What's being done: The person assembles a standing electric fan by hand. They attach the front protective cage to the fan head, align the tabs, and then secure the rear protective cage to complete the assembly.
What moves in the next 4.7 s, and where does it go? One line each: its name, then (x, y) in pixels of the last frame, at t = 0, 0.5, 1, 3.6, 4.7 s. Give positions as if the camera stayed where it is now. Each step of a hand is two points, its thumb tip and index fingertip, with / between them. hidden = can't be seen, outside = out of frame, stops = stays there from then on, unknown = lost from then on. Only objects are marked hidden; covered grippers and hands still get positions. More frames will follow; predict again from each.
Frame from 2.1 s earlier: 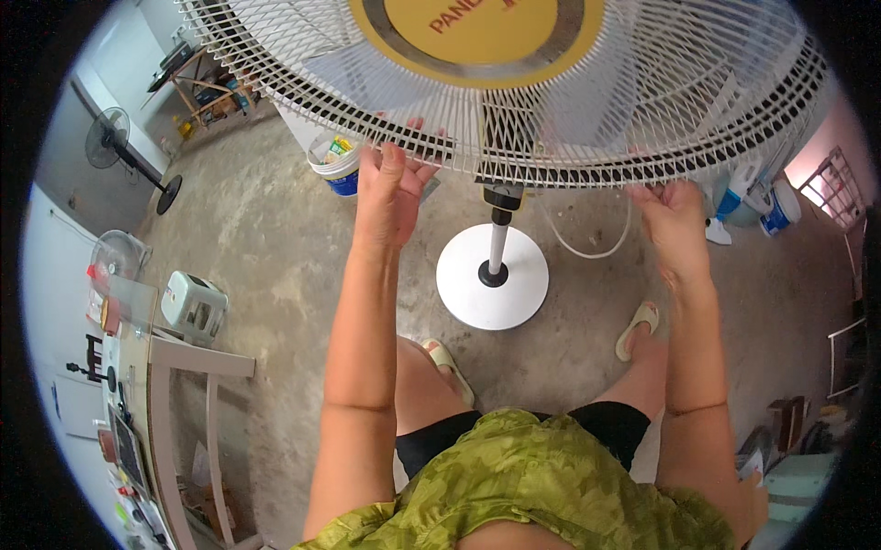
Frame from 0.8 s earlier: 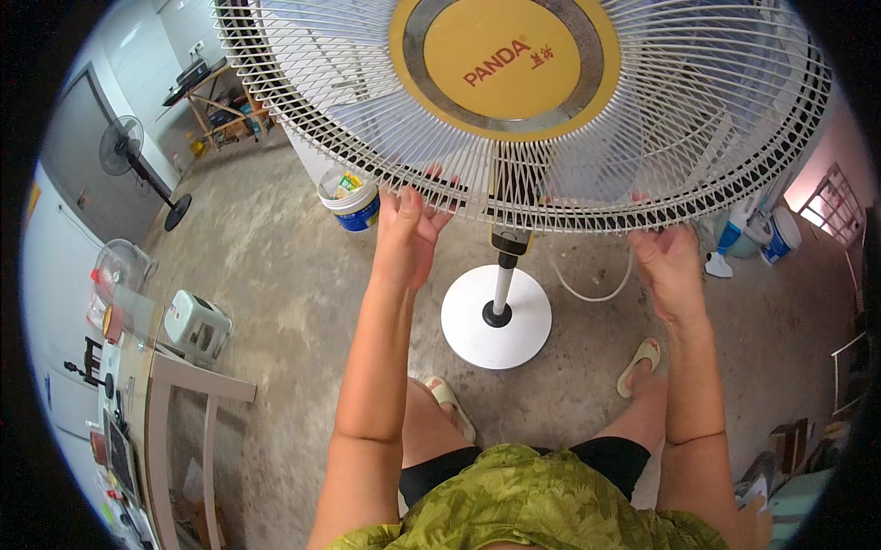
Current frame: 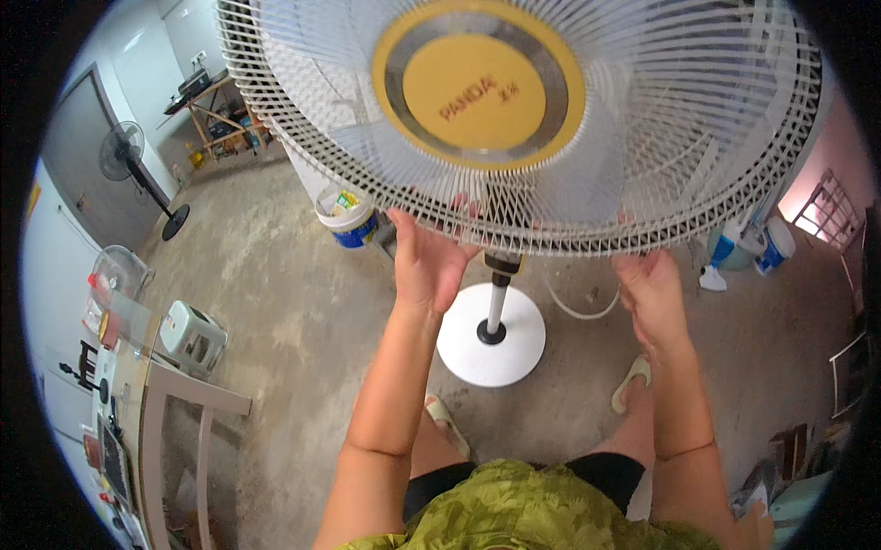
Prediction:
white front fan grille with yellow badge: (478, 94) (503, 100) (474, 108) (466, 86) (472, 106)
black plastic fan rim ring: (778, 172) (815, 78) (773, 36) (831, 102) hidden
left hand: (391, 208)/(440, 177) (395, 205)/(447, 178) (391, 212)/(442, 174) (397, 198)/(453, 165) (417, 217)/(463, 169)

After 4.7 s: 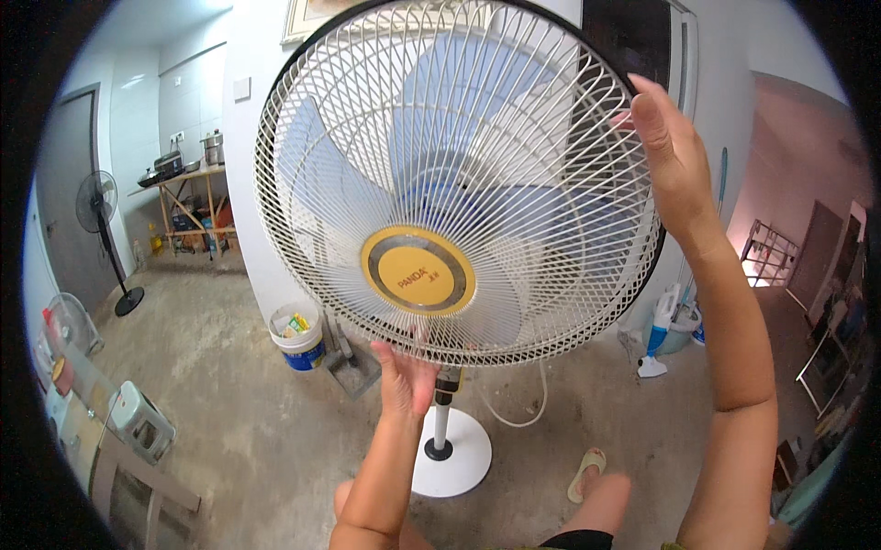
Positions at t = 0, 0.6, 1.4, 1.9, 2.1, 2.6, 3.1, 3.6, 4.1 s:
white front fan grille with yellow badge: (420, 268) (426, 271) (434, 302) (442, 356) (455, 453) (626, 428) (708, 470) (686, 514) (649, 526)
black plastic fan rim ring: (585, 39) (547, 22) outside (453, 259) (470, 412) (607, 460) (707, 406) (705, 452) (688, 485)
left hand: (376, 346)/(408, 309) (381, 351)/(409, 316) (387, 362)/(409, 321) (396, 430)/(416, 397) (436, 458)/(440, 437) (502, 495)/(498, 484) (455, 505)/(449, 504) (445, 502)/(438, 503) (435, 503)/(429, 504)
right hand: (643, 109)/(621, 92) (625, 119)/(620, 113) (662, 176)/(664, 138) (629, 411)/(658, 332) (633, 443)/(667, 383) (715, 459)/(749, 411) (732, 466)/(755, 455) (713, 514)/(721, 527) (678, 541)/outside

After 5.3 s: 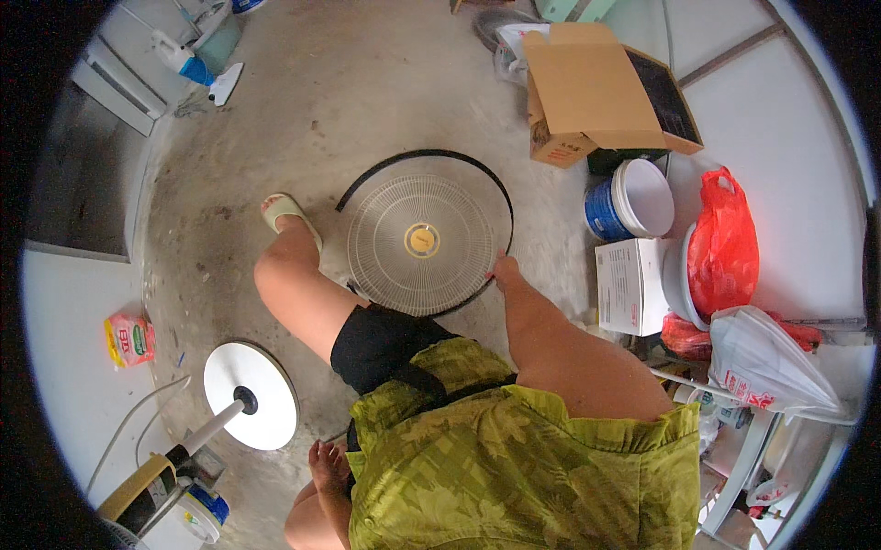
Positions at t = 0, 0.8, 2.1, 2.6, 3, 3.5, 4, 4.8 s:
white front fan grille with yellow badge: (421, 241) (393, 263) stops
black plastic fan rim ring: (475, 164) (423, 176) stops
standing fan with blue blades and white base: (138, 498) (138, 498) (124, 406) (130, 388) (133, 434) (153, 497) (148, 471) (164, 460)
left hand: (320, 443)/(317, 439) (334, 443)/(328, 438) (203, 435)/(196, 403) (175, 430)/(164, 422) (178, 479)/(164, 468) (243, 511)/(232, 504) (239, 506)/(232, 499) (246, 493)/(244, 488)

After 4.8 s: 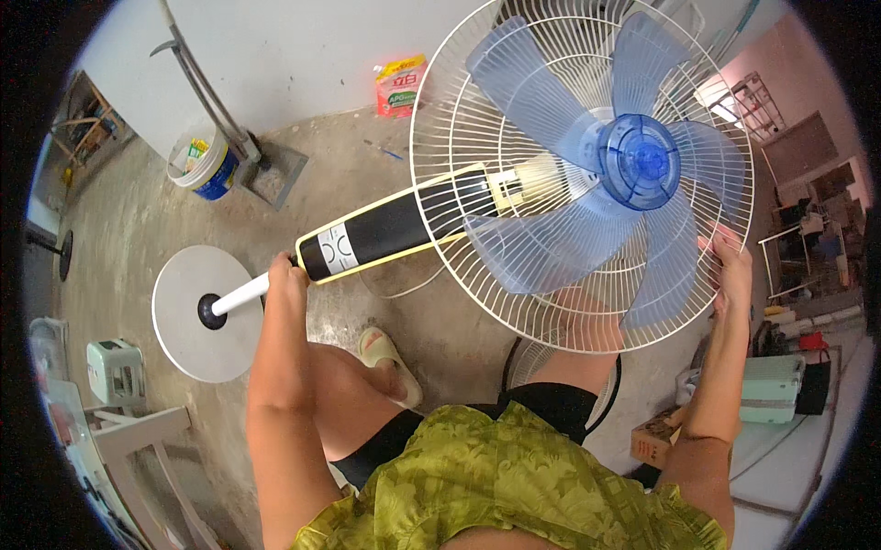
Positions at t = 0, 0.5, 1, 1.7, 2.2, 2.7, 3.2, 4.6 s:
standing fan with blue blades and white base: (434, 213) (419, 224) (431, 233) (436, 248) (430, 258) (420, 261) (417, 263) (443, 235)
left hand: (288, 252)/(295, 251) (293, 258)/(298, 261) (274, 267)/(277, 269) (264, 277)/(267, 281) (267, 278)/(268, 288) (245, 277)/(250, 282) (244, 274)/(251, 282) (448, 227)/(403, 211)
right hand: (718, 235)/(711, 225) (710, 244)/(704, 232) (663, 260)/(657, 255) (622, 268)/(615, 263) (620, 280)/(614, 274) (598, 280)/(591, 279) (590, 281)/(583, 284) (590, 281)/(580, 289)

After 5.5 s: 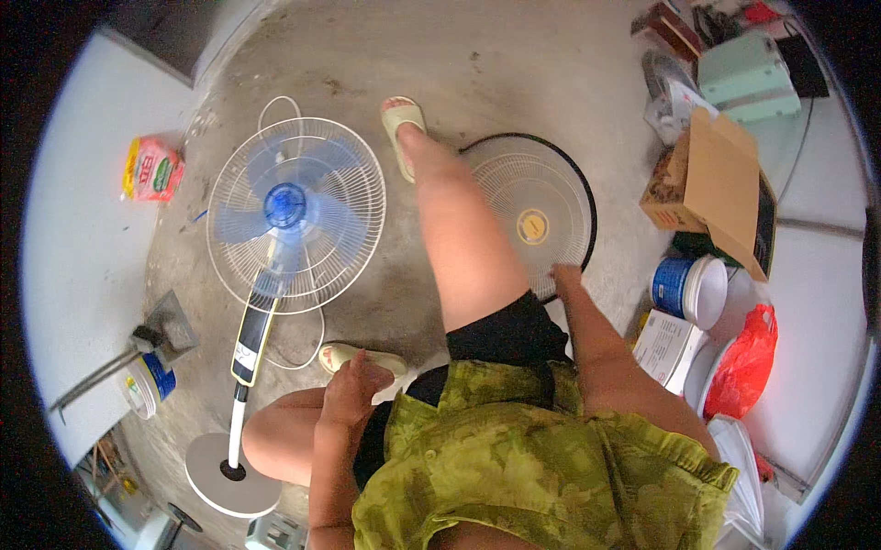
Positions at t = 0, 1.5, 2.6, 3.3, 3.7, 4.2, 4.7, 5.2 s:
black plastic fan rim ring: (592, 206) (584, 210) (604, 123) (648, 20) outside (185, 91) (246, 128) (263, 127)
left hand: (374, 385)/(376, 362) (388, 391)/(376, 377) (404, 372)/(385, 348) (246, 359)/(225, 338) (174, 309)/(118, 332) (131, 347)/(145, 307) (206, 271)/(203, 264) (220, 283)/(216, 277)
right hand: (554, 273)/(557, 270) (530, 322)/(531, 315) (625, 213)/(619, 214) outside outside (353, 59)/(352, 62) (371, 100)/(374, 106) (379, 126)/(380, 131)

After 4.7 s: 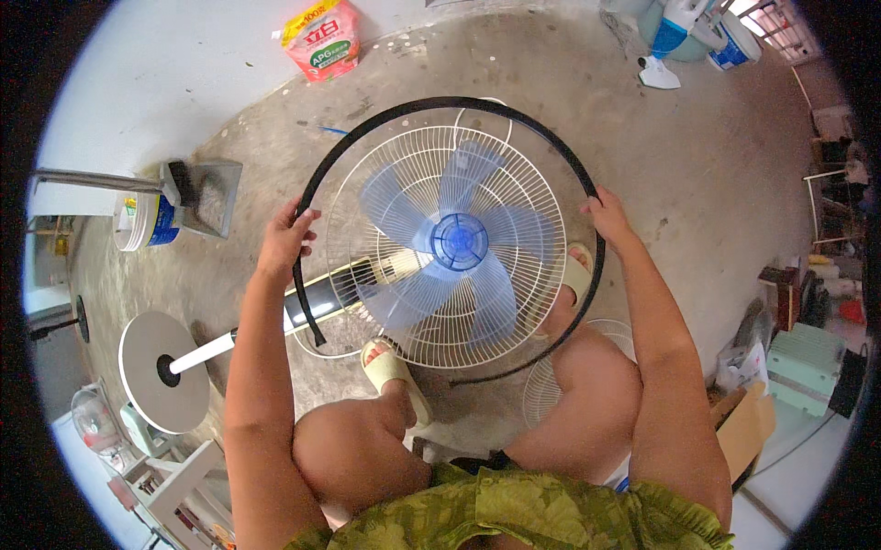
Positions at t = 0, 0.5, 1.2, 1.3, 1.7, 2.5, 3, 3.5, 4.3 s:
black plastic fan rim ring: (461, 102) (477, 116) (484, 130) (483, 130) (489, 133) (487, 132) (474, 127) (438, 124) (436, 125)
left hand: (311, 214)/(308, 198) (315, 237)/(310, 221) (318, 252)/(318, 235) (318, 252)/(318, 236) (318, 253)/(317, 236) (316, 255)/(315, 239) (315, 250)/(316, 239) (318, 249)/(324, 241) (307, 246)/(316, 238)
right hand: (590, 198)/(586, 203) (573, 222)/(567, 224) (567, 231)/(559, 229) (567, 232)/(558, 229) (566, 232)/(558, 230) (561, 237)/(554, 229) (563, 237)/(556, 236) stops

